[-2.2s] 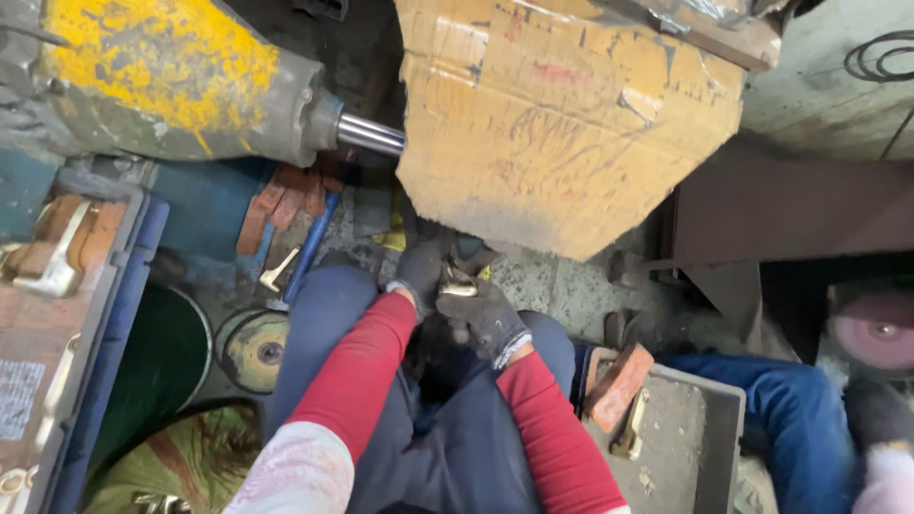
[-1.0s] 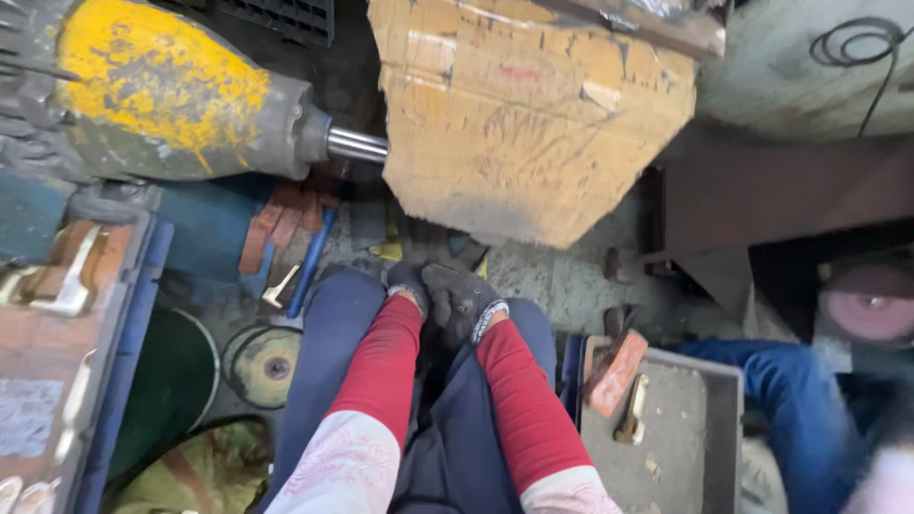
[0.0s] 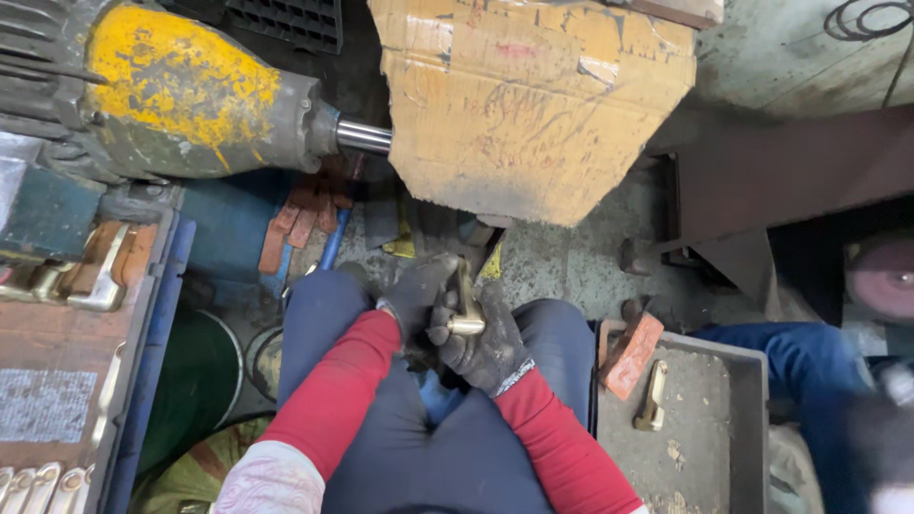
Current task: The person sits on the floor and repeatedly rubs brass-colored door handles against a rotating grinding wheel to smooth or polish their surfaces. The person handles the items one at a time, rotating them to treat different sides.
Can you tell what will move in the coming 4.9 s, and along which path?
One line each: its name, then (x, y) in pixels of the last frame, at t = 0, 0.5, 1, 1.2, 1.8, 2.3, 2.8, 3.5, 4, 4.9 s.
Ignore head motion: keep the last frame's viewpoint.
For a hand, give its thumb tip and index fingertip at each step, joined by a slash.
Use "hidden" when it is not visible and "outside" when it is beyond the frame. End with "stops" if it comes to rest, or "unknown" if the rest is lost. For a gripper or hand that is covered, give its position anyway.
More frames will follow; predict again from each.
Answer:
brass door handle: (466, 303) (473, 292) (457, 273) (456, 261) (482, 323) (461, 285) (480, 277) (474, 262) (463, 277) (458, 297)
left hand: (452, 257)/(462, 266) (460, 284)/(466, 276) (448, 265)/(445, 266) (435, 238)/(439, 244) (470, 327)/(477, 300) (468, 274)/(459, 267) (471, 267)/(477, 274) (472, 270)/(474, 260) (469, 265)/(461, 260) (440, 279)/(449, 258)
right hand: (489, 280)/(449, 294) (488, 254)/(460, 255) (464, 248)/(446, 242) (467, 231)/(437, 228) (463, 364)/(442, 300) (443, 303)/(439, 288) (469, 301)/(479, 302) (470, 280)/(481, 263) (443, 295)/(438, 282) (452, 302)/(460, 278)

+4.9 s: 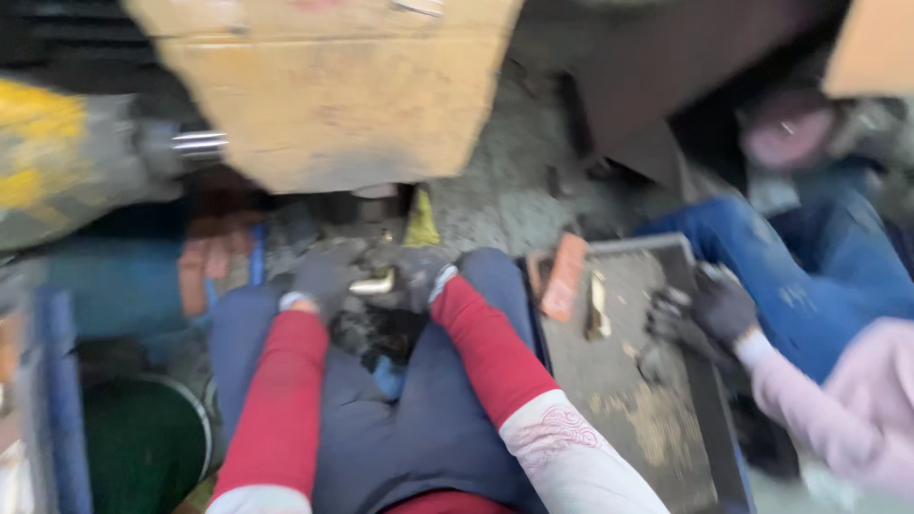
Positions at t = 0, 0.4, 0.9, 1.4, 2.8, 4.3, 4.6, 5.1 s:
brass door handle: (374, 284) (586, 259) (614, 286) (625, 311) stops
brass door handle: hidden hidden hidden hidden outside (368, 280) (403, 277) (387, 253)
reddish polishing compound bar: (564, 277) (564, 277) (564, 277) (555, 257) hidden (562, 278) stops
left hand: (361, 271)/(363, 247) (336, 280)/(346, 264) (354, 280)/(355, 276) (365, 286)/(371, 275) (42, 371)/(25, 371) (365, 325)/(342, 268) (368, 302)/(359, 271) (382, 250)/(378, 246)
right hand: (368, 291)/(370, 264) (551, 276)/(549, 275) (606, 292)/(619, 287) (533, 251)/(573, 239) (420, 244)/(430, 229) (401, 273)/(419, 218) (377, 293)/(378, 286) (382, 279)/(380, 276)

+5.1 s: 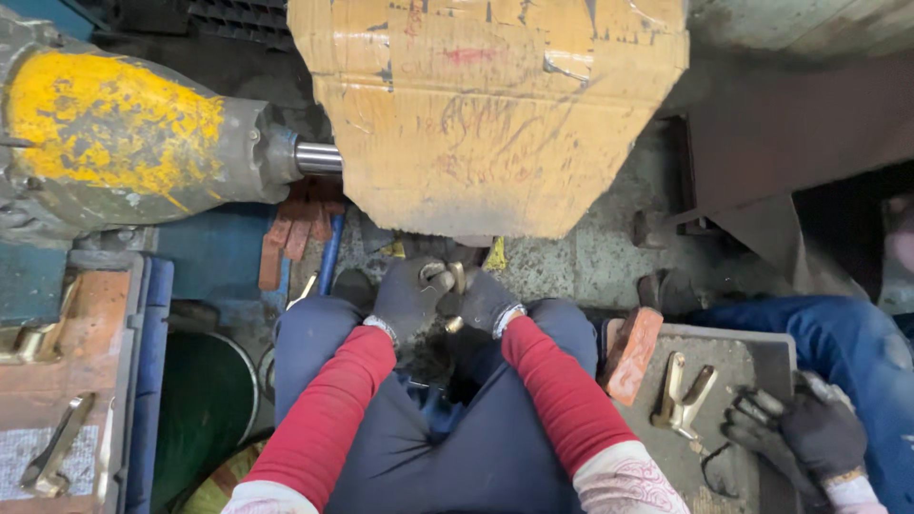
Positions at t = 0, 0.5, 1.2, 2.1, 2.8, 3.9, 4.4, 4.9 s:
brass door handle: (457, 288) (470, 286) (452, 280) (438, 302) (465, 300) (465, 271) (437, 283) (433, 286)
left hand: (449, 278)/(446, 272) (453, 275)/(458, 281) (442, 283)/(442, 265) (438, 273)/(430, 275) (437, 291)/(445, 290) (449, 274)/(456, 267) (410, 299)/(408, 290) (432, 298)/(424, 295)
right hand: (442, 302)/(440, 297) (453, 297)/(452, 287) (440, 306)/(450, 274) (428, 304)/(424, 302) (483, 334)/(467, 305) (466, 295)/(464, 281) (493, 265)/(454, 270) (475, 250)/(451, 262)

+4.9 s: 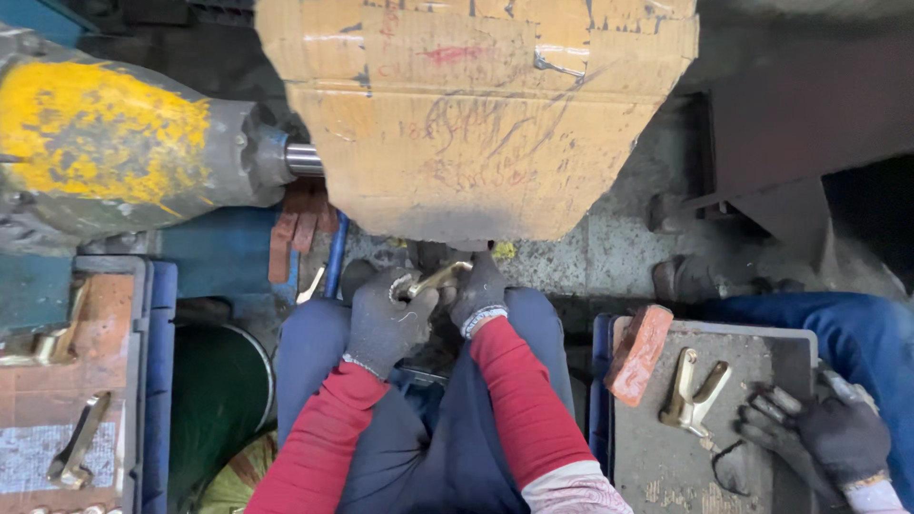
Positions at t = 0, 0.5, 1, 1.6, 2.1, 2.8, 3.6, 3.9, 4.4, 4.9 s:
brass door handle: (436, 278) (433, 270) (448, 262) (453, 304) (428, 284) (418, 277) (447, 274) (456, 266) (483, 306) (455, 323)
left hand: (432, 293)/(424, 291) (433, 280)/(431, 278) (419, 271)/(415, 266) (424, 339)/(418, 274) (426, 310)/(390, 277) (438, 280)/(402, 268) (465, 277)/(425, 254) (471, 273)/(419, 235) (442, 298)/(442, 282) (438, 286)/(451, 273)
right hand: (481, 239)/(456, 251) (457, 248)/(457, 247) (487, 238)/(468, 245) (447, 326)/(439, 330) (470, 275)/(456, 268) (458, 257)/(443, 267) (478, 275)/(463, 276) (486, 269)/(474, 266) (488, 275)/(468, 272) (456, 390)/(436, 339)

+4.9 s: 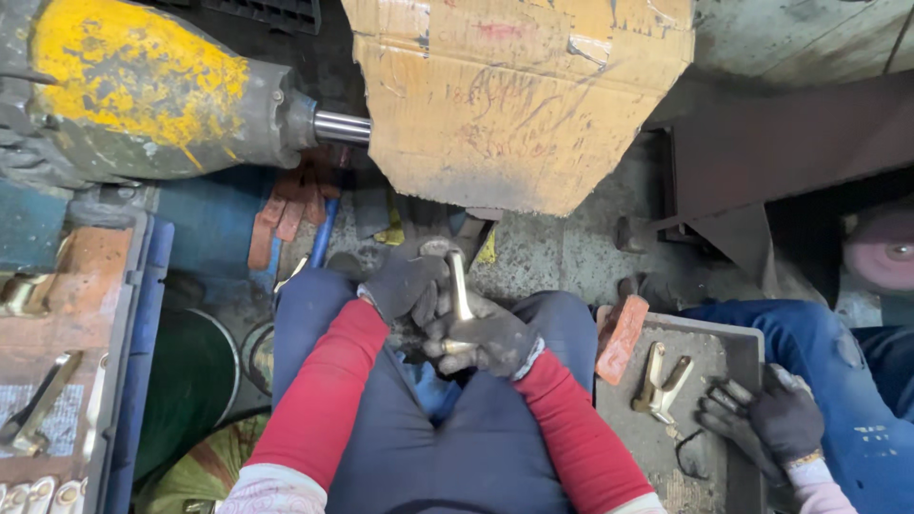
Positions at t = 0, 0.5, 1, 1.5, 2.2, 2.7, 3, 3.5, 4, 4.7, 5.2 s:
brass door handle: (458, 297) (458, 270) (452, 279) (461, 293) (461, 282) (457, 288) (455, 285) (441, 254) (437, 348) (452, 360) (451, 330)
left hand: (441, 266)/(453, 256) (451, 256)/(449, 267) (441, 249)/(445, 259) (438, 261)/(457, 256) (446, 257)/(447, 256) (454, 290)/(454, 283) (456, 286)/(449, 279) (418, 232)/(422, 239) (409, 284)/(432, 267) (447, 293)/(472, 284) (433, 264)/(474, 261)
right hand: (461, 352)/(444, 306) (438, 310)/(440, 293) (445, 277)/(426, 296) (496, 288)/(450, 299) (486, 246)/(447, 251) (461, 252)/(447, 253) (476, 242)/(443, 246) (460, 227)/(436, 234) (419, 401)/(410, 352) (501, 336)/(416, 347) (502, 324)/(420, 326)

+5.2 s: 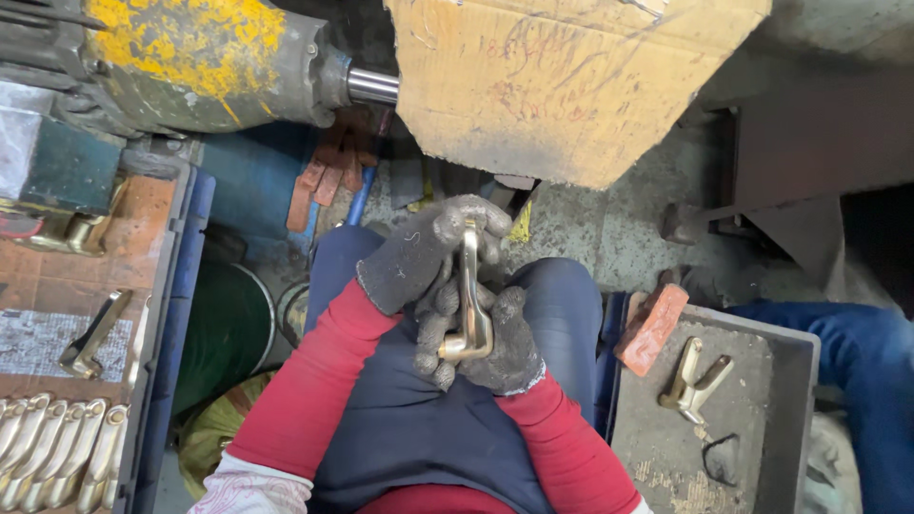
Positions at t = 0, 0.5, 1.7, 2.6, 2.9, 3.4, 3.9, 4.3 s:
brass door handle: (470, 296) (473, 280) (484, 234) (474, 294) (478, 261) (496, 222) (489, 224) (469, 265)
reddish polishing compound bar: (653, 328) (653, 328) (653, 328) (653, 328) (671, 318) (509, 283) (551, 275) (647, 322)
left hand: (455, 221)/(500, 228) (462, 211)/(476, 223) (470, 220)/(473, 209) (482, 299)/(493, 264) (487, 290)/(488, 271) (489, 243)/(482, 235) (491, 259)/(486, 239) (480, 305)/(494, 267)
right hand: (523, 297)/(440, 291) (496, 261)/(460, 270) (493, 199)/(467, 197) (532, 283)/(489, 293) (651, 298)/(712, 300) (501, 262)/(493, 256) (555, 260)/(554, 233) (638, 287)/(693, 291)

